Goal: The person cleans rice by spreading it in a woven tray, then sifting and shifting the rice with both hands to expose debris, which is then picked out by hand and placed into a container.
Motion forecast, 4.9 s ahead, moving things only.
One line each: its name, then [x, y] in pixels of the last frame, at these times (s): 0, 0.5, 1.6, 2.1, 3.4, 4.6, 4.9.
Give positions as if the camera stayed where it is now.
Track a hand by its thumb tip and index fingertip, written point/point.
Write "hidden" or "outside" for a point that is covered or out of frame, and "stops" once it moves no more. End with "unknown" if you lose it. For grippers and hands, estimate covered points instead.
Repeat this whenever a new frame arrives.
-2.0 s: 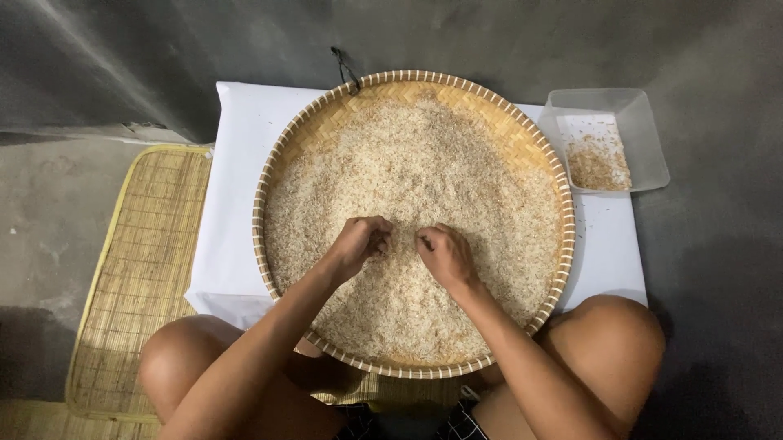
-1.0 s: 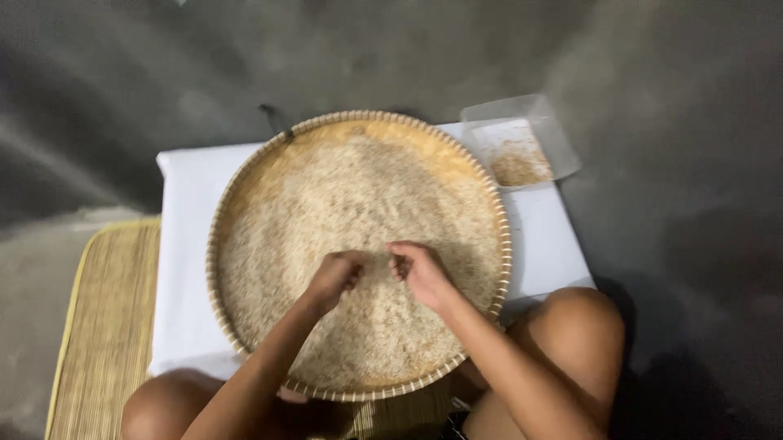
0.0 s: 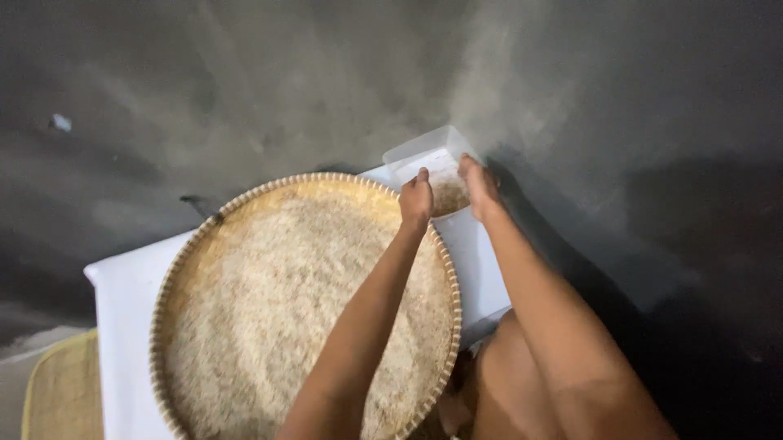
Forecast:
pile of rice grains: [306, 318] [334, 334] [315, 341] [317, 336] stops
left hand: [424, 175]/[425, 183] [277, 290]/[247, 287] [267, 280]/[240, 276] [313, 293]/[319, 295] [303, 347]/[293, 299] [310, 339]/[277, 281] [305, 306]/[295, 272]
right hand: [454, 162]/[454, 170] [387, 266]/[401, 248] [343, 261]/[358, 235] [321, 299]/[336, 280] [346, 325]/[329, 283] [364, 309]/[345, 262] [324, 289]/[318, 268]

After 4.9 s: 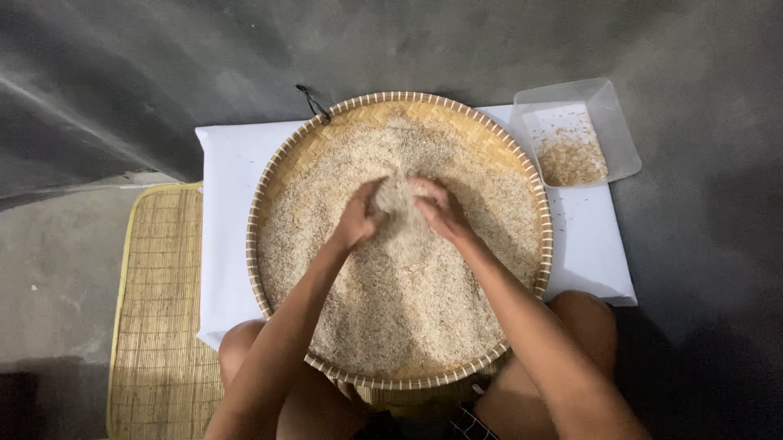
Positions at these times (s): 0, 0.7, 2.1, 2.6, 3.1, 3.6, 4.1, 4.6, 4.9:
left hand: [388, 213]/[386, 176] [398, 323]/[404, 259] [411, 365]/[401, 279] [382, 254]/[394, 200] [398, 245]/[409, 233] [407, 288]/[409, 284] [405, 289]/[402, 286] [368, 231]/[371, 220] [365, 228]/[369, 222]
right hand: [414, 203]/[410, 180] [427, 308]/[410, 264] [429, 355]/[432, 274] [440, 251]/[431, 194] [451, 237]/[431, 213] [453, 245]/[427, 228] [453, 245]/[428, 233] [432, 238]/[427, 233] [431, 232]/[429, 231]

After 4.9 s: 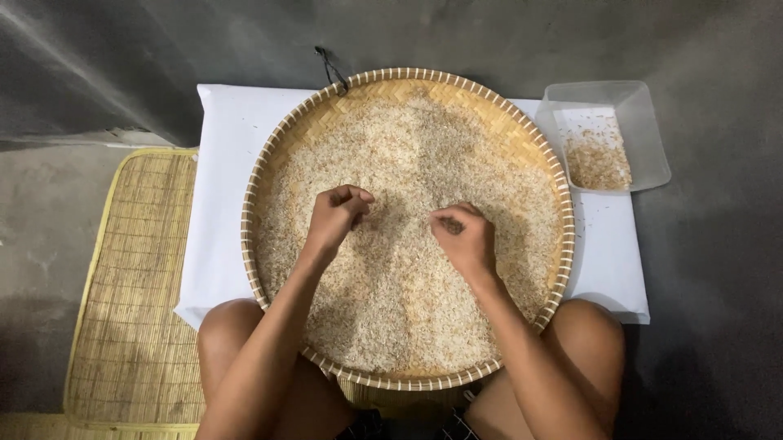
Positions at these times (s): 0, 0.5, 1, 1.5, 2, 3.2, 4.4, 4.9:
left hand: [367, 208]/[371, 203] [373, 233]/[371, 226] [371, 209]/[377, 206] [397, 225]/[401, 220] [367, 197]/[377, 190] [398, 230]/[402, 222] [371, 234]/[373, 229] [370, 202]/[379, 197]
right hand: [435, 221]/[434, 219] [453, 219]/[448, 211] [444, 221]/[437, 213] [436, 228]/[428, 221] [420, 230]/[417, 225] [450, 212]/[443, 205] [451, 212]/[443, 202] [427, 240]/[423, 233]

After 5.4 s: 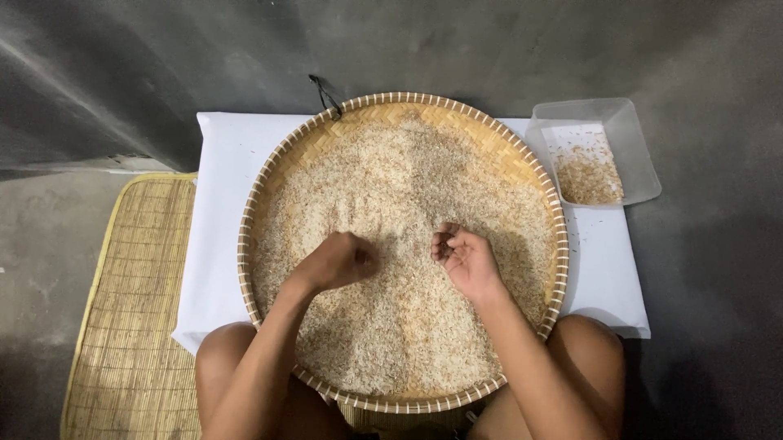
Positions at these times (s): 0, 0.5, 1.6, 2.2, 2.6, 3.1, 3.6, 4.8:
left hand: [371, 270]/[376, 269] [372, 272]/[374, 275] [367, 278]/[372, 282] [367, 236]/[372, 219] [374, 241]/[384, 225] [378, 246]/[388, 233] [382, 288]/[382, 292] [359, 228]/[366, 229]
right hand: [451, 238]/[445, 225] [427, 244]/[420, 236] [436, 235]/[432, 233] [410, 277]/[407, 275] [418, 273]/[408, 264] [408, 274]/[404, 272] [431, 266]/[420, 260] [422, 277]/[413, 272]

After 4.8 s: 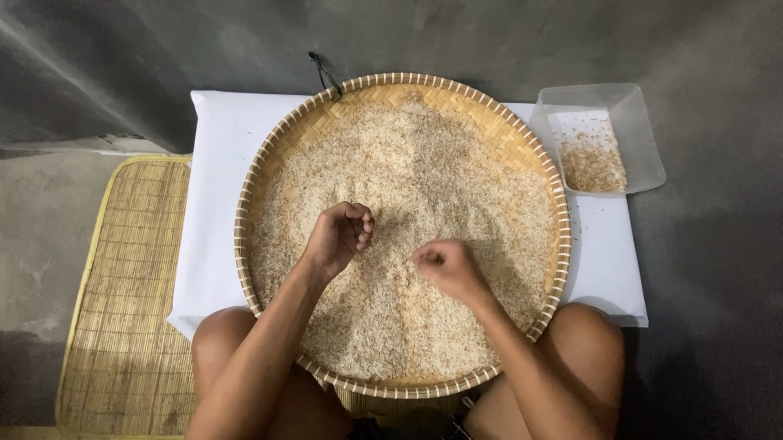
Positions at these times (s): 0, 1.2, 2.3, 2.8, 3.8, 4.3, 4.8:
left hand: [360, 213]/[368, 215] [357, 233]/[361, 232] [393, 248]/[395, 240] [379, 220]/[384, 219] [357, 207]/[370, 201] [357, 207]/[367, 203] [377, 230]/[377, 228]
right hand: [423, 265]/[414, 260] [420, 236]/[419, 233] [454, 228]/[451, 222] [448, 237]/[443, 227] [427, 239]/[426, 235] [419, 251]/[415, 244] [449, 231]/[441, 222]

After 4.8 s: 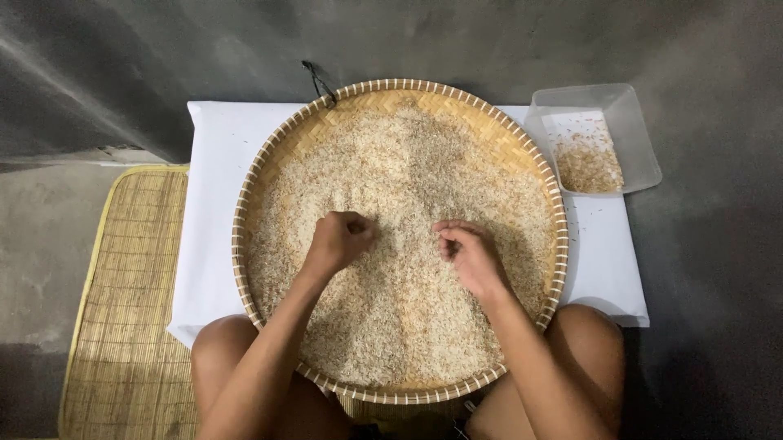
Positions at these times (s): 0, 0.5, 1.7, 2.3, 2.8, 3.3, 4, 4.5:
left hand: [373, 235]/[374, 233] [364, 210]/[373, 212] [361, 203]/[363, 216] [368, 213]/[373, 219] [396, 236]/[395, 229] [361, 210]/[361, 211] [358, 226]/[355, 224] [369, 253]/[370, 247]
right hand: [445, 233]/[437, 224] [422, 230]/[421, 222] [409, 227]/[406, 223] [419, 229]/[412, 220] [411, 234]/[406, 224] [438, 214]/[432, 211] [443, 210]/[434, 205] [413, 224]/[408, 220]

